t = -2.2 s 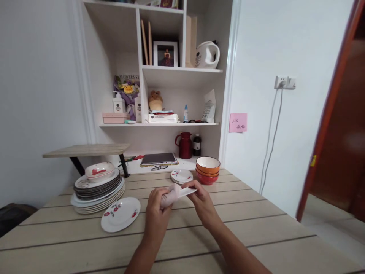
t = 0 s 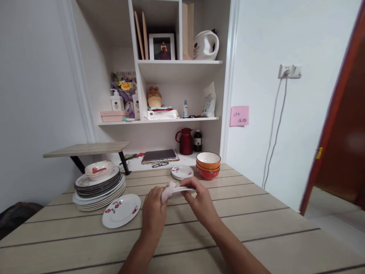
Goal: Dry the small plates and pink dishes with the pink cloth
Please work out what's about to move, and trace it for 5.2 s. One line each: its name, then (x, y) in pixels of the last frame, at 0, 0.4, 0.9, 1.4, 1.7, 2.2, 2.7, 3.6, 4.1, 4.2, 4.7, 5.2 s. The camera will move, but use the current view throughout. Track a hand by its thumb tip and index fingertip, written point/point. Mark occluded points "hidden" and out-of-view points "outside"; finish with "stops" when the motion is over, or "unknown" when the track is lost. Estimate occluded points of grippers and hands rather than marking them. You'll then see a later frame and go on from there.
small white plate with red flowers: (180, 191) (180, 190) (182, 192) (181, 185) (195, 181) (171, 213) (176, 204) (172, 205) stops
pink cloth: (168, 192) (163, 197) (164, 197) (165, 198) (158, 198) (167, 198) (177, 192) (173, 195) (172, 196) (168, 194) (171, 196) (169, 198)
left hand: (166, 196)/(168, 194) (169, 191)/(166, 189) (170, 192)/(169, 190) (173, 194)/(172, 195) (161, 190)/(162, 193) (170, 197)/(164, 187) (166, 200)/(168, 186) (169, 204)/(176, 196) (173, 203)/(180, 195) (168, 201)/(171, 193) (170, 203)/(174, 192) (171, 205)/(175, 193)
right hand: (181, 192)/(181, 186) (185, 186)/(183, 182) (187, 186)/(182, 180) (185, 187)/(185, 178) (195, 185)/(199, 178) (172, 202)/(172, 194) (181, 195)/(180, 188) (183, 189)/(173, 190) stops

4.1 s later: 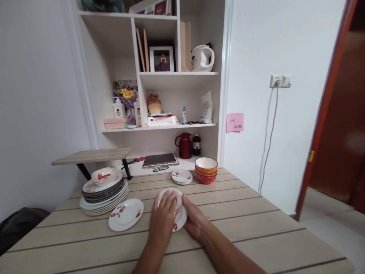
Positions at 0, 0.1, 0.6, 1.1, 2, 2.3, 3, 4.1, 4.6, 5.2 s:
pink cloth: (173, 200) (169, 198) (171, 200) (170, 202) (181, 209) (168, 202) (179, 208) (175, 205) (167, 199) (172, 195)
left hand: (174, 207)/(180, 199) (169, 205)/(172, 198) (171, 207)/(174, 197) (171, 209)/(176, 198) (180, 215)/(184, 207) (171, 209)/(172, 201) (178, 214)/(183, 205) (174, 211)/(177, 204) (163, 204)/(166, 197) (166, 206)/(173, 198)

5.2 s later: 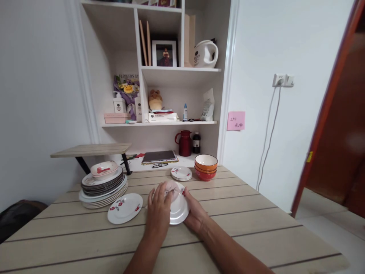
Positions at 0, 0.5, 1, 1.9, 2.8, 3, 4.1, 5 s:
small white plate with red flowers: (175, 203) (173, 202) (174, 197) (180, 194) (177, 196) (176, 194) (174, 205) (177, 195)
pink cloth: (171, 190) (177, 195) (181, 202) (182, 199) (166, 190) (169, 194) (167, 192) (177, 205)
left hand: (165, 200)/(173, 193) (175, 204)/(181, 194) (181, 208)/(187, 197) (181, 210)/(185, 199) (166, 202)/(168, 191) (168, 200)/(170, 191) (164, 201)/(169, 192) (182, 209)/(186, 200)
right hand: (183, 187)/(171, 190) (182, 187)/(172, 189) (186, 185)/(174, 189) (191, 184)/(178, 186) (187, 185)/(176, 185) (187, 184)/(175, 185) (181, 189)/(172, 192) (189, 185)/(176, 191)

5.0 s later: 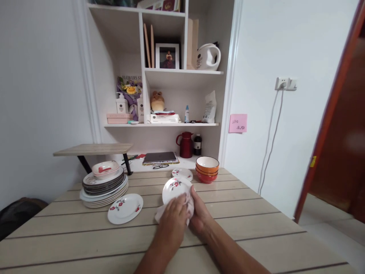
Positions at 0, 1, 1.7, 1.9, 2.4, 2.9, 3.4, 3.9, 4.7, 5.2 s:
small white plate with red flowers: (177, 196) (178, 201) (177, 198) (178, 201) (175, 212) (183, 195) (174, 203) (173, 207) (173, 205) (170, 211)
pink cloth: (178, 206) (170, 202) (165, 197) (167, 191) (171, 193) (176, 194) (164, 193) (165, 193) (181, 205) (179, 202)
left hand: (183, 211)/(187, 202) (175, 206)/(179, 199) (170, 197)/(167, 191) (166, 200)/(167, 194) (164, 204)/(171, 196) (175, 209)/(179, 205) (169, 201)/(169, 200) (167, 201)/(167, 198) (181, 214)/(184, 210) (178, 211)/(182, 206)
right hand: (190, 186)/(177, 192) (186, 189)/(177, 191) (185, 188)/(176, 187) (181, 191)/(177, 187) (179, 195)/(174, 195) (191, 184)/(185, 184) (184, 188)/(177, 189) (183, 189)/(171, 192) (184, 190)/(177, 195) (180, 192)/(174, 197)

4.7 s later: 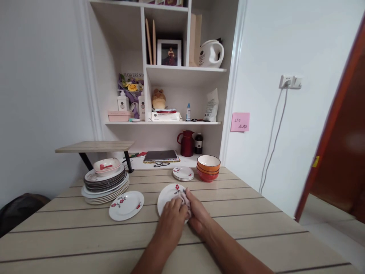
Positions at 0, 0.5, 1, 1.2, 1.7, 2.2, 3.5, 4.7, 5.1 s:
small white plate with red flowers: (174, 202) (171, 209) (172, 210) (175, 207) (176, 206) (177, 212) (175, 207) (170, 200) (180, 213)
pink cloth: (182, 202) (180, 200) (182, 203) (167, 195) (169, 197) (171, 197) (174, 218) (180, 203) (177, 203)
left hand: (183, 211)/(185, 207) (180, 209)/(184, 204) (180, 208)/(183, 202) (167, 203)/(169, 199) (167, 205)/(170, 202) (167, 204)/(171, 201) (168, 194)/(169, 189) (165, 193)/(173, 192) (175, 200)/(182, 198)
right hand: (185, 188)/(178, 193) (182, 190)/(175, 195) (182, 190)/(176, 196) (183, 190)/(177, 192) (183, 190)/(177, 192) (182, 191)/(180, 194) (183, 193)/(176, 194) (184, 198)/(180, 198) (183, 200)/(174, 189)

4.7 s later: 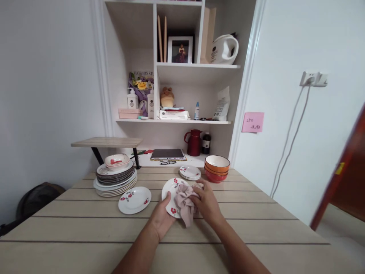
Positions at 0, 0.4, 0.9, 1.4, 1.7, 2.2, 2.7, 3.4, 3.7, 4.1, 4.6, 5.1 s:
small white plate with red flowers: (177, 198) (187, 212) (174, 194) (190, 211) (176, 197) (177, 198) (176, 196) (171, 197) (182, 207) (183, 201) (183, 211) (183, 209)
pink cloth: (187, 202) (184, 201) (173, 212) (180, 211) (181, 213) (181, 213) (177, 212) (186, 206) (180, 191) (172, 208) (176, 197) (178, 192)
left hand: (172, 190)/(180, 190) (182, 198)/(189, 197) (171, 191)/(181, 191) (179, 194)/(191, 195) (171, 190)/(181, 188) (171, 190)/(182, 188) (169, 190)/(181, 188) (167, 190)/(175, 187) (172, 191)/(185, 192) (168, 191)/(182, 192) stops
right hand: (191, 197)/(187, 196) (190, 199)/(181, 188) (182, 207)/(172, 197) (187, 201)/(180, 198) (187, 205)/(179, 202) (189, 207)/(180, 201) (183, 206)/(176, 197) (188, 209)/(182, 202) (185, 200)/(176, 191) (179, 211)/(169, 202) (183, 203)/(174, 194) (186, 202)/(178, 193)

